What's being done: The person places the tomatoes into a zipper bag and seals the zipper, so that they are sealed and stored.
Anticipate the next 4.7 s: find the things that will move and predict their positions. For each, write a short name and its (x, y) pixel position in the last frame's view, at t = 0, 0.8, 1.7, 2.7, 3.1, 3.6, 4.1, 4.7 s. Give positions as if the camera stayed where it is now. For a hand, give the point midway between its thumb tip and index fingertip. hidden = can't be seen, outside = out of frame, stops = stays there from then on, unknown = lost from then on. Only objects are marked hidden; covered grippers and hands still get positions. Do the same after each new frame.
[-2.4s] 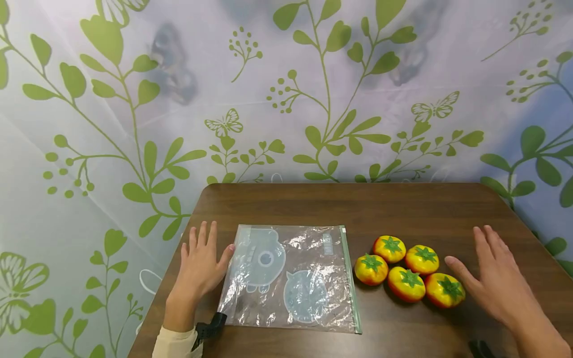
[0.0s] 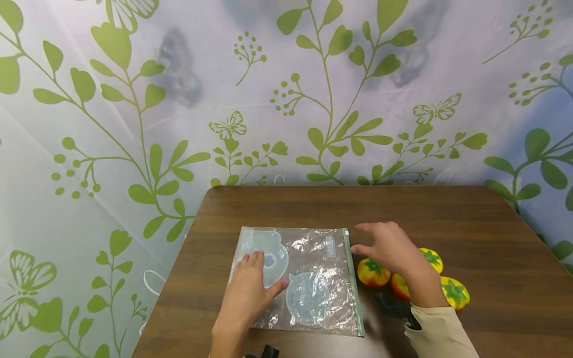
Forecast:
clear plastic zipper bag: (292, 279) (291, 278) (285, 284) (280, 277) (276, 275) stops
left hand: (278, 269) (278, 282) (270, 282) (268, 283) (262, 272) (283, 267) (330, 295) (339, 304)
right hand: (357, 241) (352, 245) (355, 258) (336, 252) (335, 251) (334, 253) stops

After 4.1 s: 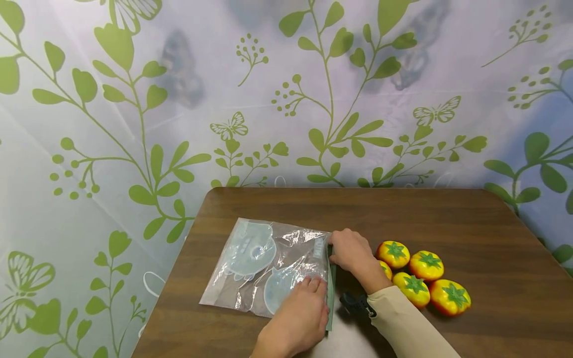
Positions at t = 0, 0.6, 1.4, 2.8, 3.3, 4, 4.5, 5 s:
left hand: (330, 296) (339, 305) (329, 294) (314, 287) stops
right hand: (335, 257) (335, 258) (335, 258) (330, 257) (349, 255) (395, 258) (429, 268) (455, 286)

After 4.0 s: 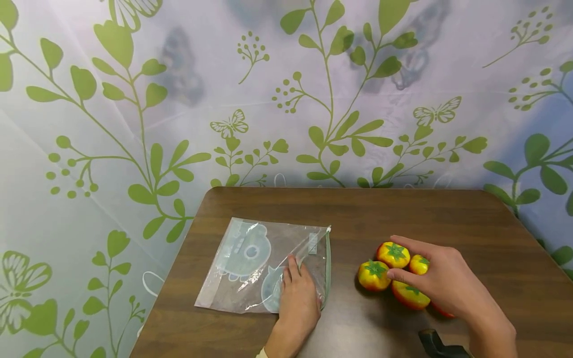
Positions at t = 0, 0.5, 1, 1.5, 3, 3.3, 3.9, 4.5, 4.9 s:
yellow-red tomato: (444, 309) (444, 309) (444, 309) (444, 309) (450, 300) (455, 303) (458, 294) (428, 272) (390, 249)
right hand: (393, 258) (427, 268) (453, 286) (463, 294) (458, 299) (465, 304) (468, 292) (440, 271) (410, 257)

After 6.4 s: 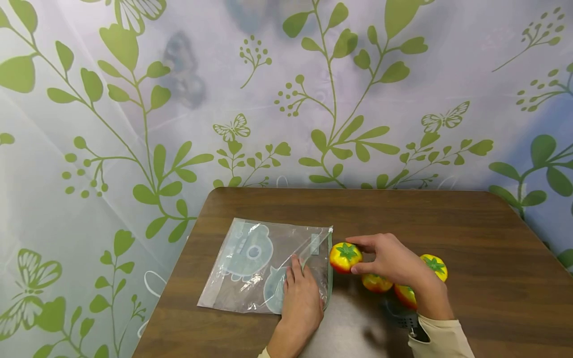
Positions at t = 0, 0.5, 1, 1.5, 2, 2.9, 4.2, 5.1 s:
yellow-red tomato: (346, 258) (333, 261) (325, 263) (318, 261) (316, 261) (312, 257) (287, 262) (287, 262)
right hand: (351, 257) (338, 261) (329, 262) (322, 263) (324, 260) (320, 264) (326, 257) (390, 256)

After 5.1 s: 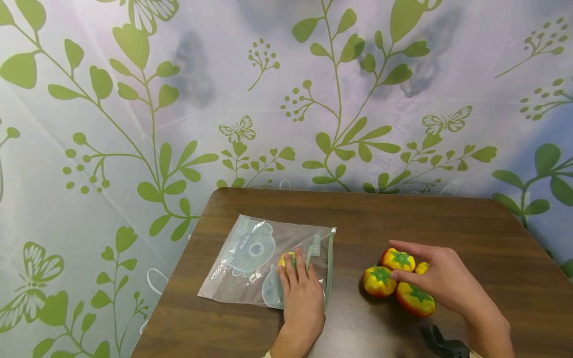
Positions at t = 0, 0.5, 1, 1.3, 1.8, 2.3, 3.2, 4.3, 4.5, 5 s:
yellow-red tomato: (424, 270) (424, 270) (424, 270) (424, 270) (424, 270) (432, 275) (451, 281) (409, 264) (395, 261) (369, 260)
right hand: (394, 261) (431, 270) (458, 279) (459, 279) (449, 276) (442, 273) (462, 278) (419, 263) (403, 261) (375, 258)

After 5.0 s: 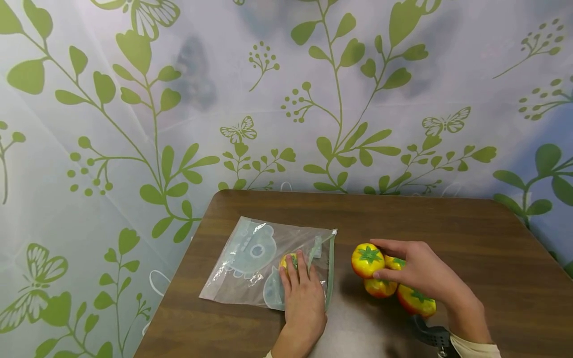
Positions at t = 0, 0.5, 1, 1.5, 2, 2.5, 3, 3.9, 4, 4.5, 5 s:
yellow-red tomato: (368, 260) (346, 263) (331, 268) (322, 268) (319, 268) (315, 267) (306, 267) (296, 264) stops
right hand: (375, 258) (352, 262) (337, 266) (327, 268) (323, 268) (320, 272) (317, 274) (321, 267) (327, 266) (360, 264) (394, 271)

